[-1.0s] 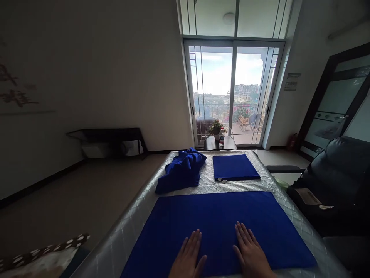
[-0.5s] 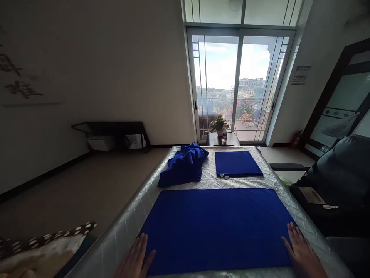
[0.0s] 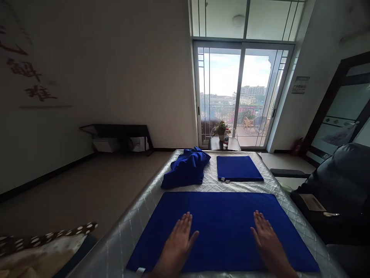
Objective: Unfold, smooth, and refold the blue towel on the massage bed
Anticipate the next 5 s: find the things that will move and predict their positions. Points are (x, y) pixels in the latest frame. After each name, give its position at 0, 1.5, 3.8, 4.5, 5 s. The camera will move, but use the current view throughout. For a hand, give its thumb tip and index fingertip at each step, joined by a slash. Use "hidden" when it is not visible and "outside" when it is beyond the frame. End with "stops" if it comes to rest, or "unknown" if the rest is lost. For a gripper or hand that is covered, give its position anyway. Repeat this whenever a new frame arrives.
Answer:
left hand: (194, 233)/(191, 215) (166, 224)/(162, 211) (183, 195)/(177, 190) (224, 201)/(221, 193) (174, 199)/(173, 192)
right hand: (253, 229)/(253, 215) (272, 225)/(269, 214) (258, 199)/(256, 192) (221, 203)/(219, 193) (271, 201)/(270, 195)

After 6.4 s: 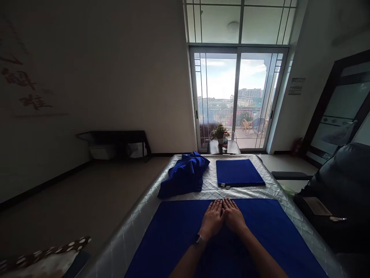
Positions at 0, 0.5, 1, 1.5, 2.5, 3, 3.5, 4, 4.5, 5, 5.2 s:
left hand: (226, 213)/(223, 202) (205, 209)/(202, 201) (176, 208)/(170, 201) (175, 206)/(174, 201) (202, 209)/(200, 200) (173, 208)/(168, 200) (191, 205)/(191, 197) (226, 215)/(222, 204) (172, 212)/(176, 205) (173, 207)/(171, 202) (208, 211)/(204, 201)
right hand: (223, 211)/(222, 200) (242, 209)/(242, 199) (270, 208)/(270, 199) (268, 206)/(268, 199) (239, 210)/(239, 200) (268, 206)/(268, 201) (257, 205)/(254, 196) (221, 216)/(220, 204) unknown

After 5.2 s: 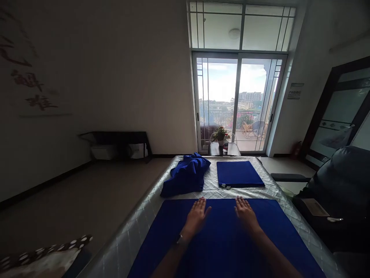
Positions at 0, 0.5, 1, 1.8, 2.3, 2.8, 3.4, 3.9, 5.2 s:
left hand: (209, 209)/(205, 200) (226, 217)/(222, 207) (171, 216)/(168, 208) (204, 209)/(201, 201) unknown
right hand: (236, 209)/(236, 199) (221, 217)/(221, 206) (274, 215)/(276, 206) (235, 210)/(235, 200) unknown

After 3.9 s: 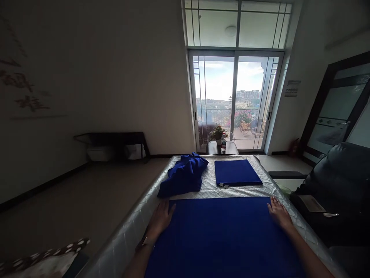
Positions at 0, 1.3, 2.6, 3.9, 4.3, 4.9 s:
left hand: (174, 206)/(167, 200) (163, 230)/(159, 219) (147, 268)/(158, 250) unknown
right hand: (271, 205)/(273, 199) (268, 223)/(270, 214) (286, 243)/(284, 227) (299, 258)/(296, 239) (258, 238)/(257, 224) (225, 235)/(226, 220)

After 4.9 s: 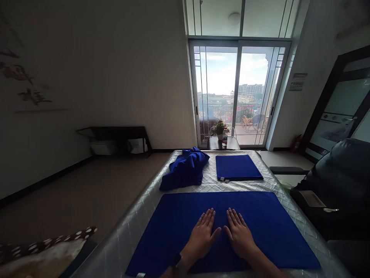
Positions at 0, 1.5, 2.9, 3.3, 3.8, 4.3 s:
left hand: (218, 230)/(216, 212) (207, 202)/(204, 193) (219, 200)/(220, 194) (219, 203)/(222, 195) (170, 202)/(167, 196) (171, 200)/(167, 194)
right hand: (225, 227)/(226, 212) (232, 203)/(232, 194) (222, 203)/(220, 194) (222, 203)/(220, 194) (268, 198)/(267, 193) (266, 197)/(267, 192)

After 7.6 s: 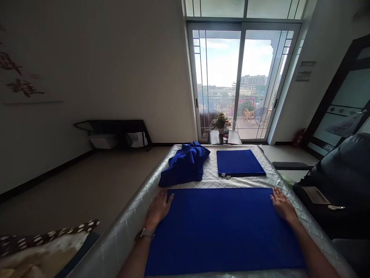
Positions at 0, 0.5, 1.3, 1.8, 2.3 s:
left hand: (173, 196)/(166, 190) (198, 197)/(198, 189) (209, 202)/(210, 192) (170, 199)/(167, 192) (207, 202)/(205, 192)
right hand: (272, 197)/(274, 189) (248, 198)/(247, 189) (237, 201)/(238, 191) (271, 197)/(273, 190) (241, 201)/(241, 191)

